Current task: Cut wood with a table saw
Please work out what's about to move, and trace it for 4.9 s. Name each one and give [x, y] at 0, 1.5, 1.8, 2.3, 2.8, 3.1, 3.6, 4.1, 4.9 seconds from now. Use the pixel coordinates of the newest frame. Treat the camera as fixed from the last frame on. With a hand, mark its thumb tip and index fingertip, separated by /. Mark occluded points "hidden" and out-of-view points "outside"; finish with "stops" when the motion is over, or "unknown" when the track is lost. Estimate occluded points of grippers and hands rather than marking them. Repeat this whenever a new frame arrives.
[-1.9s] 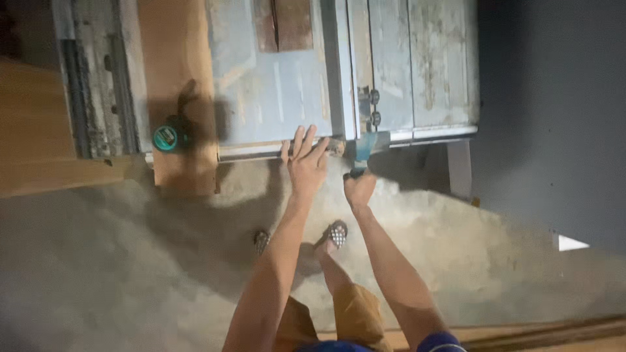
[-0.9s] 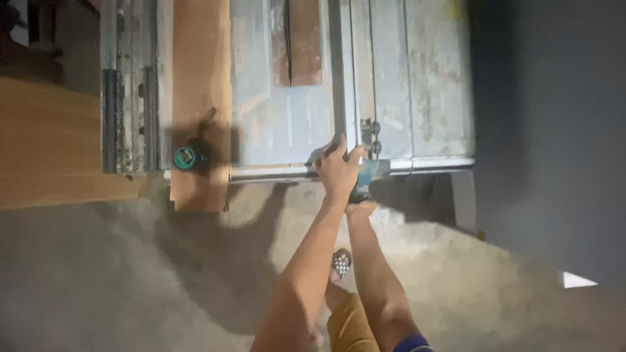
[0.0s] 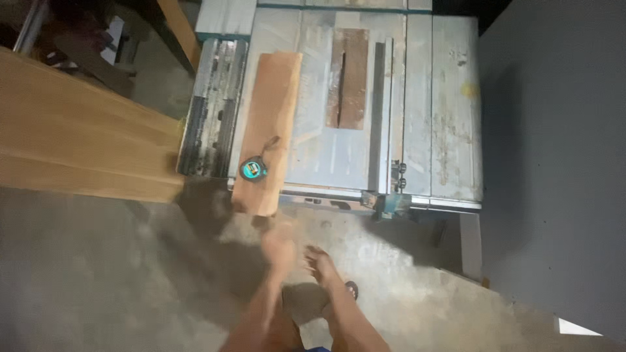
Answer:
reddish-brown wooden board: [268, 129] [393, 331] [362, 240] [336, 229] [350, 212] [350, 203] [351, 196] [354, 192] [354, 178]
left hand: [287, 224]/[283, 220] [312, 285]/[314, 274] [317, 278]/[322, 272] [315, 237]/[315, 237] [336, 212]/[326, 187] [339, 203]/[330, 177] [339, 199]/[330, 172] [340, 195]/[330, 168] [341, 182]/[331, 156]
right hand: [305, 249]/[305, 248] outside [354, 313]/[390, 285] [345, 306]/[343, 305] [368, 297]/[369, 303] [369, 295]/[369, 300] [369, 279]/[371, 286] [370, 276]/[371, 283] [370, 261]/[370, 270]

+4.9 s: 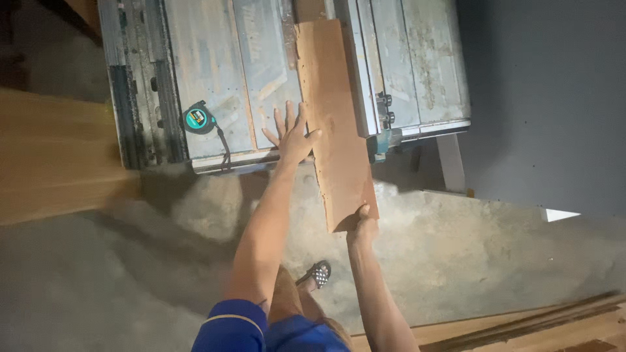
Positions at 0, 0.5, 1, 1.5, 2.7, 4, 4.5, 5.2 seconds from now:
reddish-brown wooden board: [335, 125] [334, 117] [333, 107] [331, 94] [323, 69] [322, 53] [321, 48] [322, 46]
left hand: [323, 134]/[303, 106] [321, 124]/[300, 103] [319, 113]/[299, 92] [315, 112]/[298, 84] [323, 127]/[302, 100] [322, 105]/[303, 87] [321, 97]/[301, 81] [317, 100]/[300, 79]
right hand: [368, 209]/[369, 216] [367, 206]/[367, 212] [367, 199]/[366, 210] [370, 182]/[372, 196] [363, 161]/[364, 172] [350, 174]/[335, 136] [352, 165]/[333, 125] [355, 161]/[340, 129]

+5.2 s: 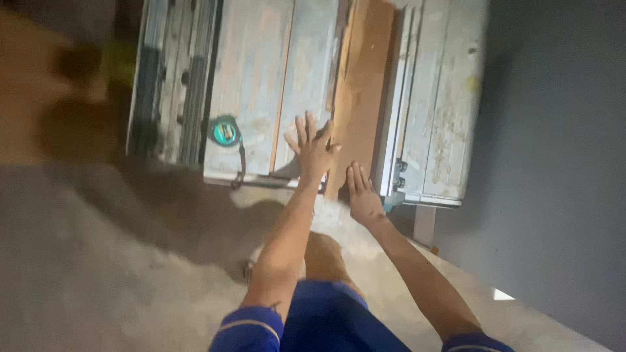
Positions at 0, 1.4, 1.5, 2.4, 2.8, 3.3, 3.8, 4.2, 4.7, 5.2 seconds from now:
reddish-brown wooden board: [362, 96] [363, 80] [363, 78] [366, 58] [367, 46] [370, 31] [373, 25] [374, 18] outside outside
left hand: [343, 146]/[333, 120] [255, 152]/[217, 116] [254, 152]/[217, 115] [264, 143]/[215, 114] [261, 144]/[215, 113] [255, 144]/[214, 114] [254, 141]/[215, 116] [256, 141]/[215, 111] [251, 150]/[216, 117] [249, 151]/[217, 121]
right hand: [354, 206]/[350, 172] [354, 170]/[354, 131] [355, 167]/[354, 128] [355, 138]/[355, 98] [357, 127]/[356, 85] [358, 113]/[357, 70] [359, 102]/[359, 58] [361, 88]/[362, 44] [368, 50]/[365, 2] outside

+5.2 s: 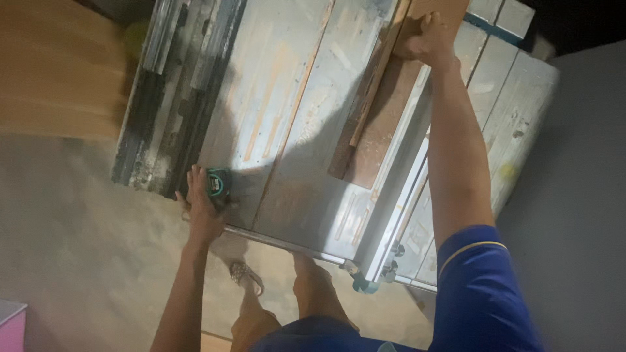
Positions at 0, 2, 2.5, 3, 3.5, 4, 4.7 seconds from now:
reddish-brown wooden board: [437, 12] outside [519, 122] [436, 338] outside outside [371, 343]
left hand: [235, 205]/[204, 174] [235, 202]/[203, 170] [236, 212]/[191, 174] outside/[353, 348] outside outside/[406, 350] [394, 331]/[412, 315]
right hand: [400, 40]/[417, 17] [470, 21]/[477, 31] [536, 224]/[527, 216] outside outside outside outside

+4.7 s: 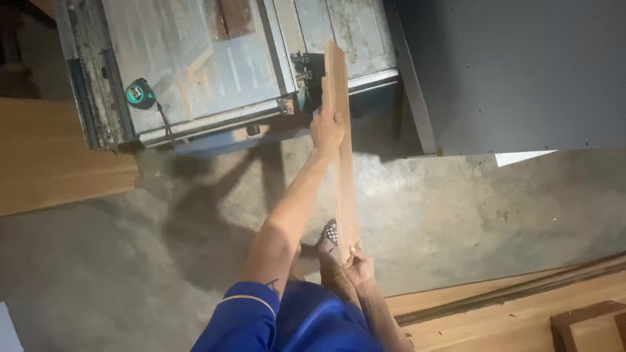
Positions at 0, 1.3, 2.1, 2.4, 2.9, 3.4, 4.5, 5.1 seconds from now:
reddish-brown wooden board: [339, 152] [250, 169] [161, 100] [163, 94] [155, 94] [141, 93] [162, 87] [162, 72]
left hand: [337, 117]/[326, 83] [224, 145]/[209, 131] [195, 184]/[189, 176] [192, 185]/[193, 177] [201, 193]/[191, 178] [206, 197]/[207, 184] [197, 178]/[191, 170] [205, 178]/[199, 166]
right hand: [349, 249]/[350, 232] [308, 243]/[316, 238] [235, 213]/[236, 192] [223, 191]/[240, 175] [211, 192]/[223, 173] [192, 190]/[204, 190] [219, 166]/[226, 169] [216, 166]/[218, 169]

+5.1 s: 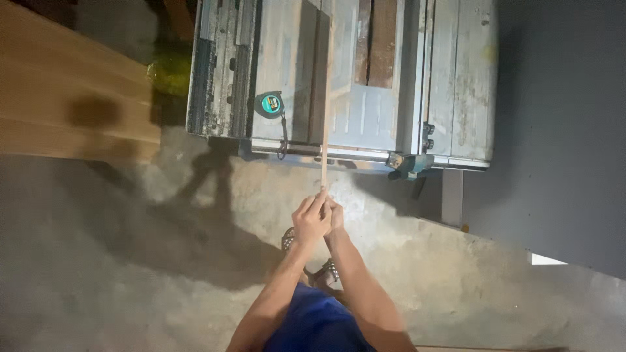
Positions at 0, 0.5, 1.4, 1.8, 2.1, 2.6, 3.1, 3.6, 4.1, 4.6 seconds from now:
reddish-brown wooden board: [327, 98] [318, 103] [344, 123] stops
metal rip fence with teal clamp: [412, 76] [412, 76] [413, 126] [411, 125] [414, 124] [416, 127] [415, 116] [416, 92] [414, 79] [415, 76]
left hand: [325, 205]/[327, 193] [301, 176]/[295, 172] [387, 168]/[395, 160] [389, 168]/[397, 158] [389, 168]/[396, 159] [387, 167]/[397, 158] [390, 164]/[394, 159] [420, 161]/[401, 143] [421, 160]/[399, 145] [369, 167]/[359, 154]
right hand: [316, 190]/[309, 190] [339, 214]/[335, 211] [378, 172]/[389, 162] [376, 175]/[381, 170] [382, 193]/[383, 194] [386, 185]/[392, 195] [390, 189]/[386, 190] [405, 187]/[396, 180] [394, 172]/[388, 165] [351, 188]/[346, 189]

